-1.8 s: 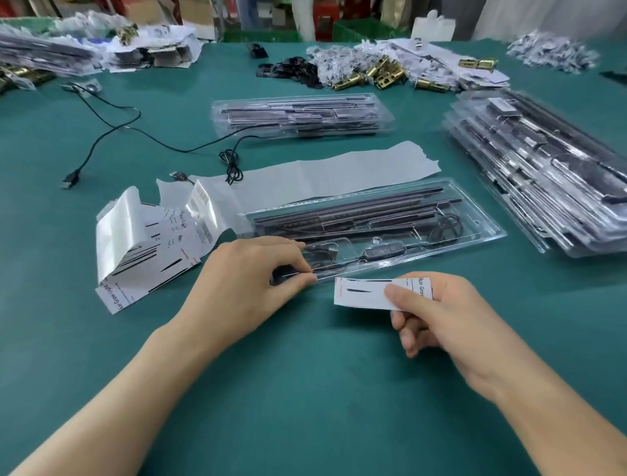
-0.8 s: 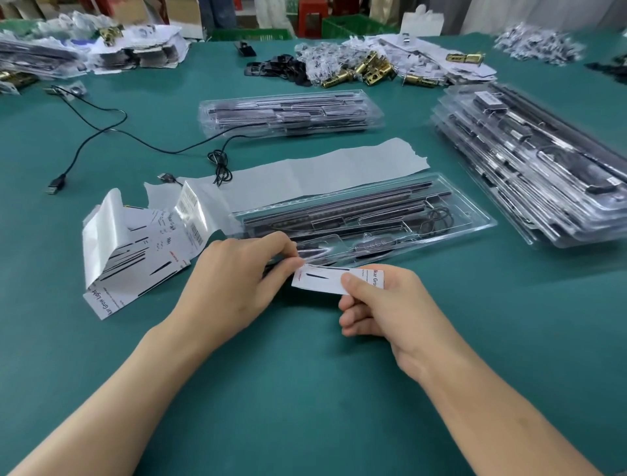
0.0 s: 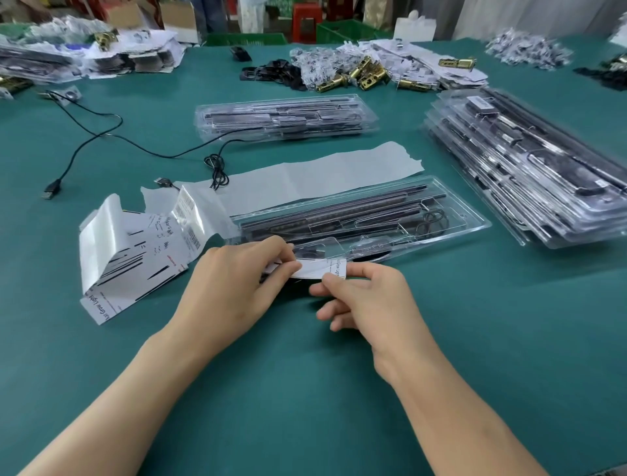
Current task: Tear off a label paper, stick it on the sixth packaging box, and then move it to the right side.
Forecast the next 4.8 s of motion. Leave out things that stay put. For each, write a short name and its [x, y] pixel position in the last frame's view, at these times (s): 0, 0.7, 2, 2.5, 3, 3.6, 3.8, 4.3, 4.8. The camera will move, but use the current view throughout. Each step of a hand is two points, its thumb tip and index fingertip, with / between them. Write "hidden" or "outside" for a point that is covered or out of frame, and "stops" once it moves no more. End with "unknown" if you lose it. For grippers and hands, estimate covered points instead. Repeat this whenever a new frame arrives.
small white printed card: [309, 268] [303, 263] [288, 271] [288, 265] [286, 260] [299, 251] [302, 249] [285, 254] [284, 257]
left hand: [295, 261]/[287, 266] [295, 263]/[285, 267] [283, 293]/[276, 283] [263, 303]/[261, 288] [258, 275]/[252, 281] [239, 250]/[232, 291] [258, 255]/[257, 271] [254, 268]/[247, 277] [246, 260]/[245, 273]
right hand: [326, 276]/[331, 268] [336, 260]/[338, 261] [307, 283]/[301, 268] [305, 279]/[301, 271] [303, 278]/[298, 267] [293, 253]/[283, 268] [290, 246]/[285, 263] [263, 276]/[272, 274] [289, 276]/[289, 272]

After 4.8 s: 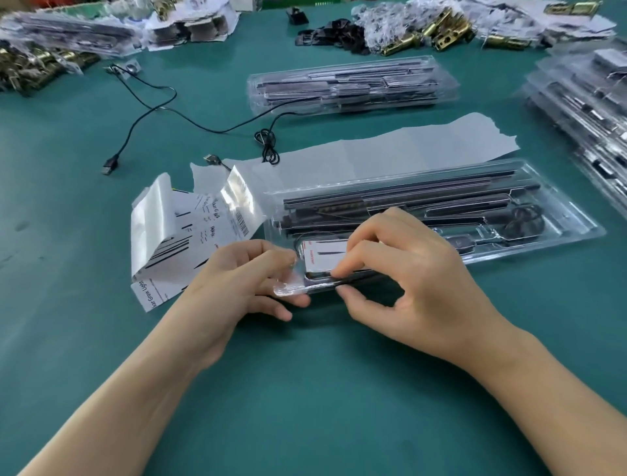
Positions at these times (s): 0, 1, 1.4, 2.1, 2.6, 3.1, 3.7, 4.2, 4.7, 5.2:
small white printed card: [341, 255] [333, 258] [329, 255] [322, 250] [332, 256] [318, 258] [346, 259] [329, 262] [332, 257] [336, 251]
left hand: [296, 256]/[294, 270] [295, 261]/[295, 275] [291, 263]/[294, 274] [296, 250]/[286, 245] [306, 298]/[292, 269] [303, 276]/[289, 284] [303, 271]/[287, 281] [303, 272]/[291, 279] [305, 286]/[292, 290] [304, 277]/[292, 290]
right hand: [345, 279]/[346, 274] [328, 267]/[334, 265] [325, 269]/[317, 274] [340, 267]/[332, 263] [343, 267]/[352, 275] [346, 262]/[342, 268] [340, 274]/[320, 268] [333, 271]/[306, 257] [330, 264]/[320, 262] [337, 287]/[328, 275]

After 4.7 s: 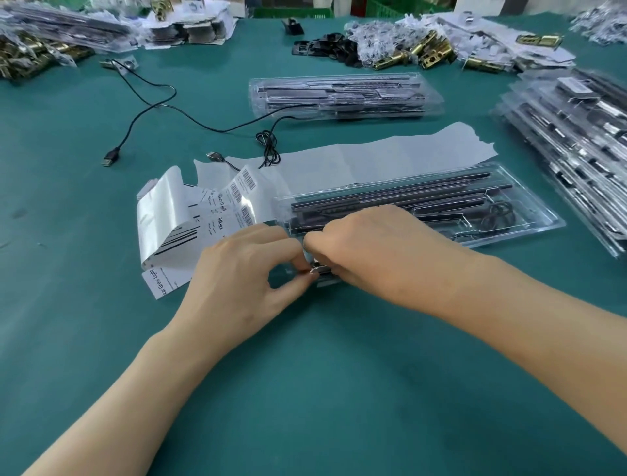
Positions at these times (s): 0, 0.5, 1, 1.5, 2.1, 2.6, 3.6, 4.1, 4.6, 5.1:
small white printed card: [335, 247] [338, 242] [357, 239] [358, 239] [359, 238] [340, 240] [325, 236] hidden hidden hidden
clear blister pack with black grow light: [413, 213] [414, 213] [418, 210] [419, 214] [417, 215] [416, 215] [420, 270] [422, 282] stops
sheet of barcode labels: [212, 202] [212, 202] [212, 202] [212, 202] [212, 202] [212, 202] [212, 202] [212, 202] [225, 196] [226, 209]
left hand: [310, 272]/[299, 276] [311, 263]/[297, 277] [300, 245]/[290, 259] [303, 250]/[284, 242] [311, 252]/[305, 255] [302, 247]/[299, 252] [294, 225]/[262, 199] [277, 226]/[259, 224] [266, 212]/[261, 188] [220, 201]/[231, 193]
right hand: [333, 254]/[325, 251] [338, 275]/[330, 264] [350, 254]/[336, 258] [346, 251]/[333, 258] [342, 255]/[333, 261] [365, 242]/[344, 228] [330, 237]/[319, 208] [341, 242]/[337, 231] [331, 207]/[332, 217] [262, 204]/[284, 188]

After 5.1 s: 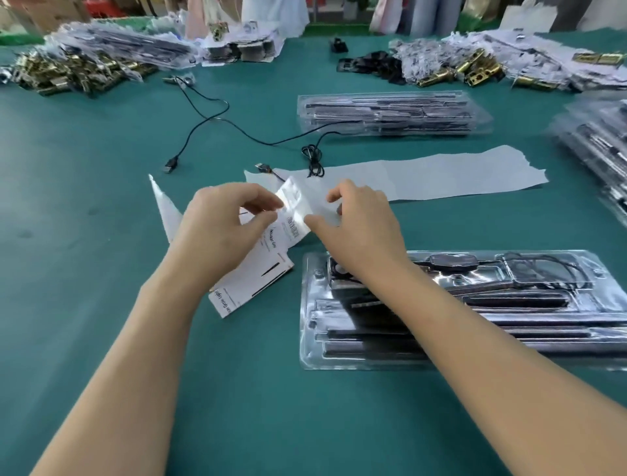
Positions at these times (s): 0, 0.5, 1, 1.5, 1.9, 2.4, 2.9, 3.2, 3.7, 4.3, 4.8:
sheet of barcode labels: [274, 218] [280, 212] [290, 215] [286, 216] [270, 213] [276, 219] [265, 223] stops
small barcode sticker: hidden [300, 200] [303, 200] [306, 199] [315, 195] [316, 193] [317, 193] [317, 193] [318, 194] hidden hidden
left hand: [270, 211]/[281, 204] [300, 219]/[291, 207] [313, 200]/[299, 179] [300, 211]/[301, 181] [274, 214]/[287, 185] [281, 197]/[283, 177] [341, 196]/[325, 176] [326, 202]/[318, 184] [298, 206]/[312, 189] [322, 205]/[319, 196] [319, 200]/[321, 201]
right hand: [308, 215]/[329, 202] [322, 222]/[316, 229] [324, 217]/[325, 202] [325, 200]/[342, 209] [336, 193]/[345, 199] [344, 195]/[355, 216] [341, 178]/[323, 206] [342, 183]/[353, 214] [343, 202]/[341, 210] [321, 201]/[356, 215] [330, 199]/[336, 223]

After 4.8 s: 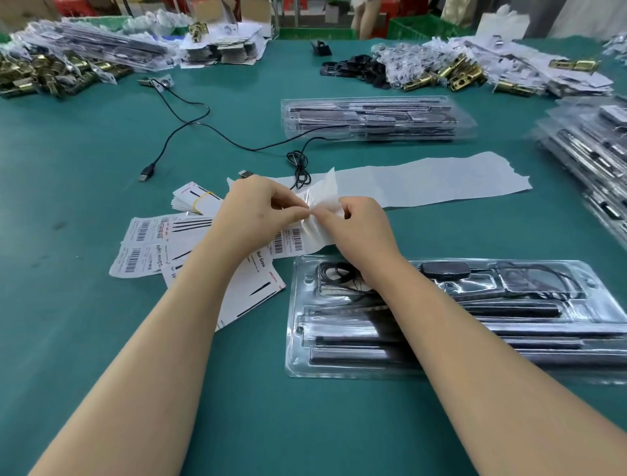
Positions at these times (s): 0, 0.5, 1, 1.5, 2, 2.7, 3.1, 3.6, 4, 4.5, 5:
sheet of barcode labels: [255, 234] [252, 232] [243, 226] stops
small barcode sticker: hidden [296, 205] [276, 152] [482, 239] [505, 269] [602, 244] [591, 282] [592, 281] [580, 286] [600, 289] [571, 285]
left hand: [306, 209]/[308, 210] [287, 201]/[291, 209] [257, 147]/[263, 148] [426, 221]/[414, 238] [454, 269]/[445, 273] [566, 236]/[550, 245] [548, 275]/[531, 285] [550, 265]/[527, 279] [545, 288]/[537, 280] [560, 318]/[539, 282] [483, 351]/[441, 256]
right hand: [318, 208]/[324, 233] [328, 205]/[337, 230] [330, 200]/[342, 193] [533, 176]/[474, 258] [507, 264]/[514, 278] [587, 241]/[584, 249] [572, 272]/[581, 280] [571, 275]/[576, 282] [560, 281]/[599, 294] [552, 270]/[593, 286] [556, 254]/[584, 276]

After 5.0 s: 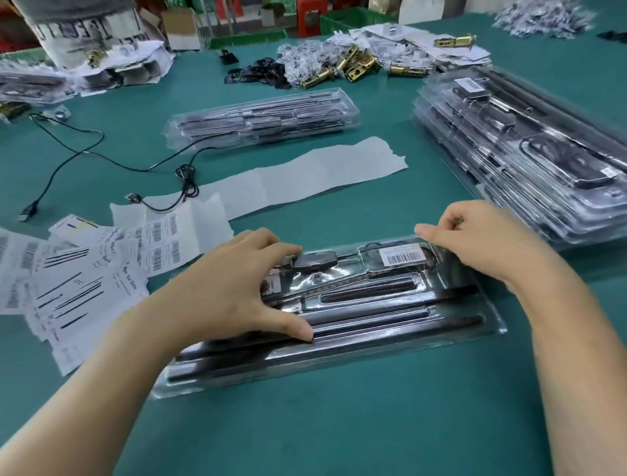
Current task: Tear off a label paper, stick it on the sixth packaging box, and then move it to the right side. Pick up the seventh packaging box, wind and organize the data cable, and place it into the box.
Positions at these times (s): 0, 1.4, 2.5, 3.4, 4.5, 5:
clear blister pack with black grow light: [331, 309] [551, 111] [523, 104] stops
small barcode sticker: [402, 255] [454, 62] stops
clear blister pack with grow light and USB cable: [262, 116] [262, 116] [262, 116] [260, 115] [305, 124] [337, 234]
left hand: [315, 333]/[307, 247] [340, 232]/[342, 234] [311, 220]/[309, 218] [264, 146]/[259, 113] [251, 124]/[281, 106] [278, 236]/[310, 221]
right hand: [413, 226]/[440, 242] [612, 99]/[614, 87] [295, 186]/[301, 162] [291, 189]/[300, 170] [290, 192]/[303, 179] [334, 274]/[322, 275]

